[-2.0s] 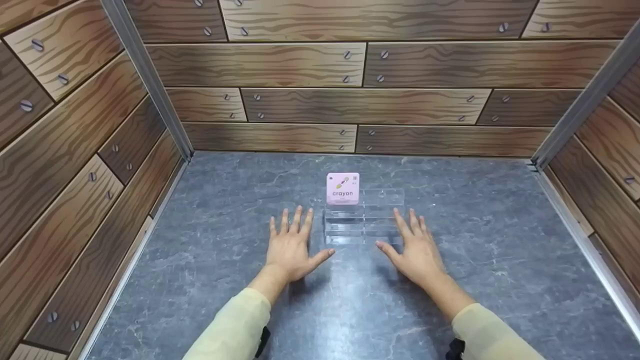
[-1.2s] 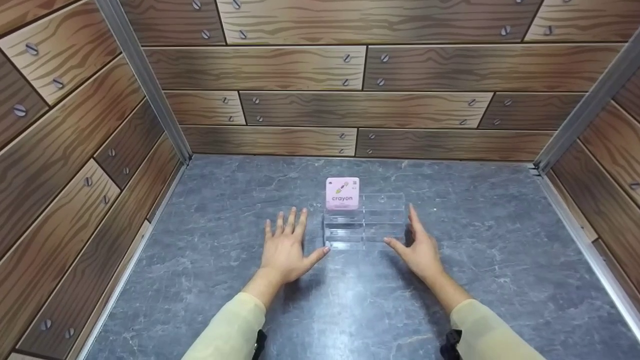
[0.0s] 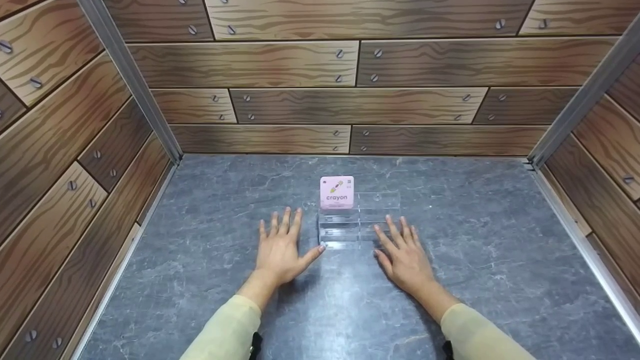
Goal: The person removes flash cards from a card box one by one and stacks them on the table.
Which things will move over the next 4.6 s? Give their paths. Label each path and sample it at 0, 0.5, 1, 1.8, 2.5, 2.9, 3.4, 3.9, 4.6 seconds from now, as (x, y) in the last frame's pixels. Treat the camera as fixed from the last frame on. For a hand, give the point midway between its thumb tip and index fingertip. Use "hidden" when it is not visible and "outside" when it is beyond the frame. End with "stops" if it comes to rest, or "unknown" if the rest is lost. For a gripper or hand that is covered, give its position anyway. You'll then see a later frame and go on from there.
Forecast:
right hand: (384, 243) (379, 247) (376, 245) (373, 246) (369, 224) (369, 227) (372, 238) (375, 246) unknown

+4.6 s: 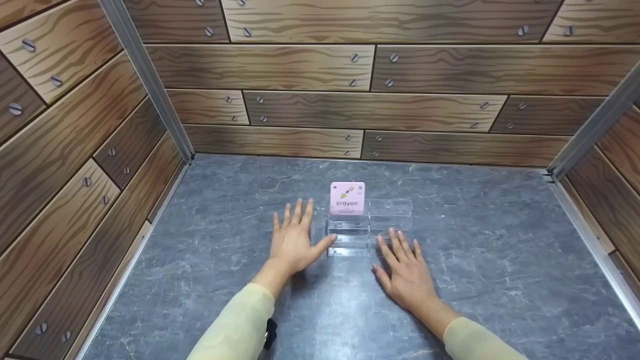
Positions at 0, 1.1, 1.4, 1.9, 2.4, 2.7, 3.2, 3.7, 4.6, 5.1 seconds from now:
pink crayon flash card: (347, 198) (347, 198) (347, 197) (347, 198) (347, 198) (347, 197) (344, 196) (338, 184) (298, 200) (299, 218)
left hand: (332, 220) (339, 189) (340, 190) (342, 191) (343, 190) (342, 190) (339, 188) (331, 180) (294, 192) (296, 208)

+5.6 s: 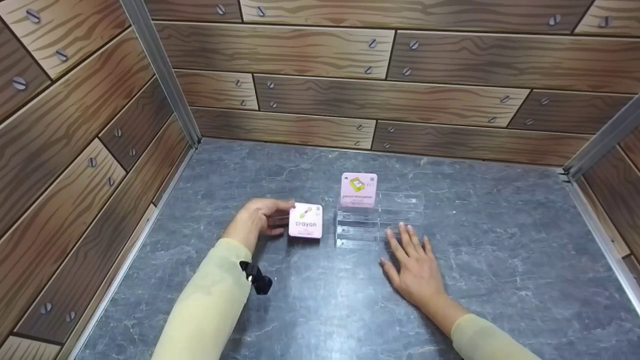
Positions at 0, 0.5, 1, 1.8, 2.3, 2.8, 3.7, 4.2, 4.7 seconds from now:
pink crayon flash card: (306, 220) (306, 226) (307, 229) (306, 234) (306, 235) (306, 235) stops
left hand: (305, 209) (307, 215) (307, 217) (304, 224) (302, 224) (301, 223) (305, 191) (329, 171) (348, 174)

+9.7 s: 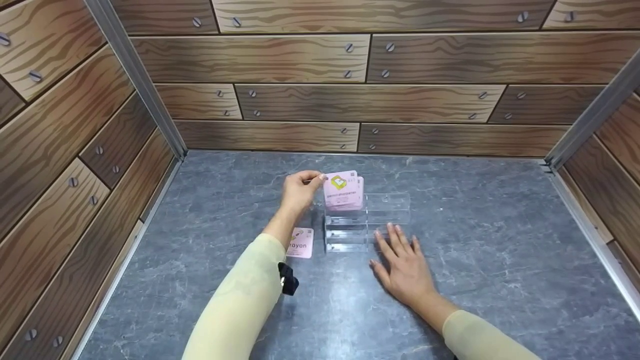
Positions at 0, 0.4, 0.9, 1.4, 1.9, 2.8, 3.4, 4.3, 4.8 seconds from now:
pink pencil sharpener flash card: (341, 188) (341, 187) (339, 183) (338, 182) (333, 179) (309, 174) (295, 178) (287, 188) (285, 195)
left hand: (334, 182) (333, 181) (332, 178) (331, 178) (325, 174) (301, 170) (288, 175) (280, 183) (279, 189)

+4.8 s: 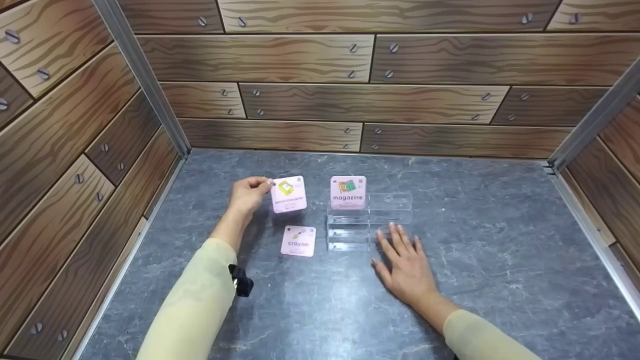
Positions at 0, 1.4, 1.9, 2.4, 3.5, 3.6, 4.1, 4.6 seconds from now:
pink pencil sharpener flash card: (288, 194) (295, 219) (296, 228) (297, 231) (298, 236) stops
left hand: (282, 187) (293, 208) (295, 215) (298, 219) (297, 224) stops

